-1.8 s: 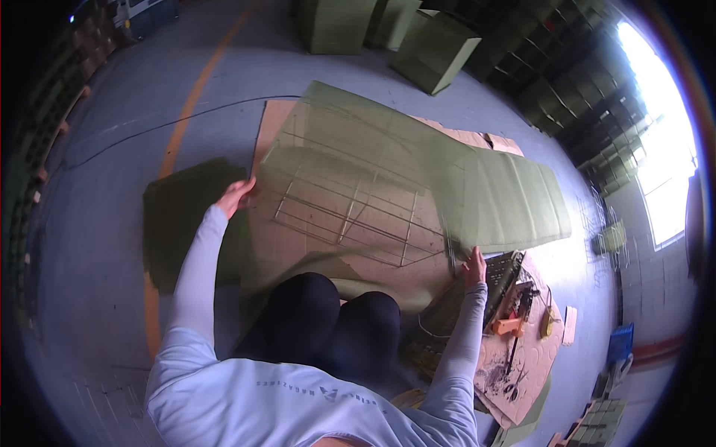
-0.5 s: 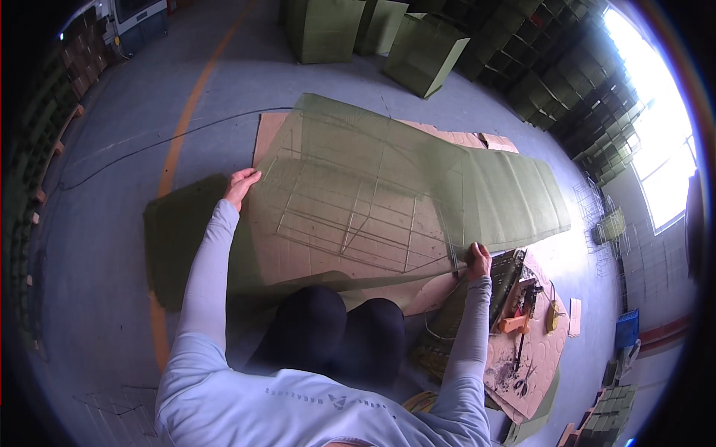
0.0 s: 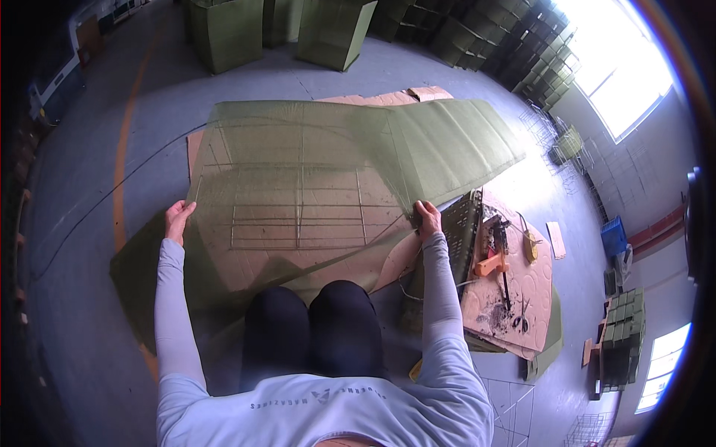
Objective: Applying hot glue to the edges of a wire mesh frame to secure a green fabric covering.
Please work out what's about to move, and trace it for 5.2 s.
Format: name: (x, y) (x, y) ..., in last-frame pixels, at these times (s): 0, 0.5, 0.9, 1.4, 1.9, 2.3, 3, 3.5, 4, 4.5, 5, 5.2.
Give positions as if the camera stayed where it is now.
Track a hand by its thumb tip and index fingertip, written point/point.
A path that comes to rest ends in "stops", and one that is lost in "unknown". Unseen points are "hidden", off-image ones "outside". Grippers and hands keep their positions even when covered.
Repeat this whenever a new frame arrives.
green mesh fabric covering: (300, 196) (291, 198) (292, 193) (304, 193) (305, 192) (298, 192) (305, 193) (304, 191) (304, 192) (299, 190) (295, 180) (301, 184)
left hand: (191, 204)/(192, 204) (201, 210)/(200, 202) (201, 209)/(200, 207) (192, 209)/(194, 205) (195, 210)/(196, 207) (202, 208)/(200, 204) (195, 210)/(194, 209) (197, 211)/(192, 215) (199, 209)/(189, 218) (199, 212)/(191, 221) (188, 135)/(182, 141) (194, 119)/(189, 125)
right hand: (416, 202)/(414, 204) (413, 210)/(416, 211) (414, 212)/(412, 210) (409, 211)/(407, 211) (409, 213)/(407, 214) (414, 213)/(411, 214) (403, 212)/(404, 214) (402, 213)/(402, 213) (401, 212)/(401, 211) (397, 217)/(397, 216) (417, 155)/(415, 158) (416, 143)/(415, 147)

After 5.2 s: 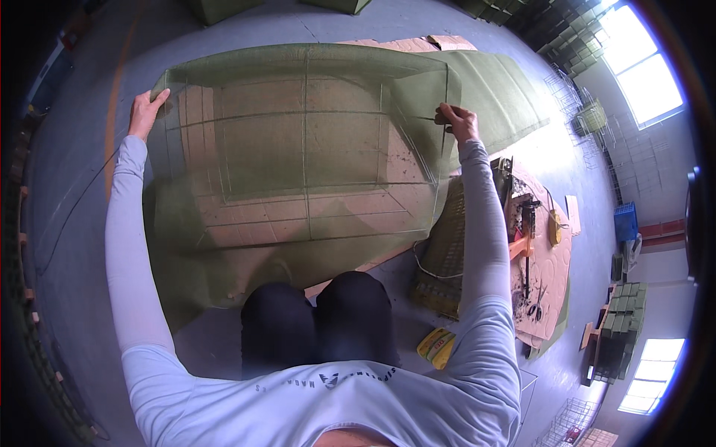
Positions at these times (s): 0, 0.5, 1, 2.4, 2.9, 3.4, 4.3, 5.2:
wire cage frame: (305, 148) (304, 113) (309, 116) (305, 149) (297, 148) (307, 144) (298, 152) (309, 140)
green mesh fabric covering: (300, 154) (300, 128) (305, 114) (305, 149) (294, 149) (307, 150) (292, 154) (308, 150)
left hand: (168, 91)/(164, 98) (181, 116)/(179, 114) (196, 126)/(193, 120) (185, 193)/(184, 182) (186, 193)/(185, 184) (182, 192)/(182, 185) (188, 198)/(187, 191) (184, 194)/(180, 190)
right hand: (442, 104)/(440, 109) (421, 117)/(424, 119) (431, 125)/(430, 127) (439, 178)/(435, 178) (436, 177)/(433, 178) (435, 177)/(431, 178) (434, 183)/(432, 184) (429, 179)/(428, 176)

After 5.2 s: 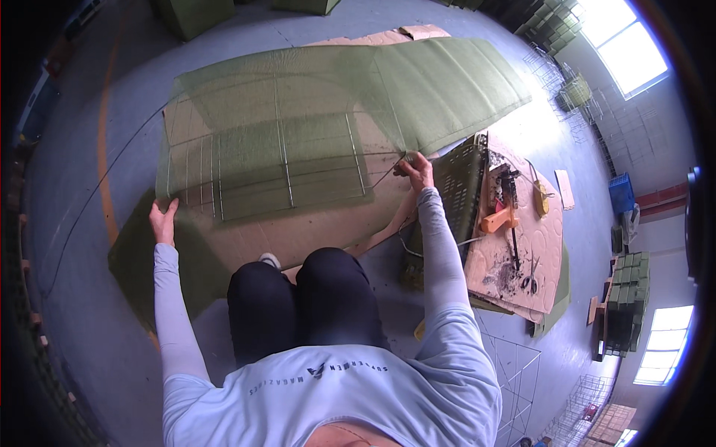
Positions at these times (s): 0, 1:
wire cage frame: (282, 136) (279, 152)
left hand: (174, 198)/(170, 196) (153, 114)/(152, 114)
right hand: (401, 160)/(401, 158) (408, 86)/(411, 89)

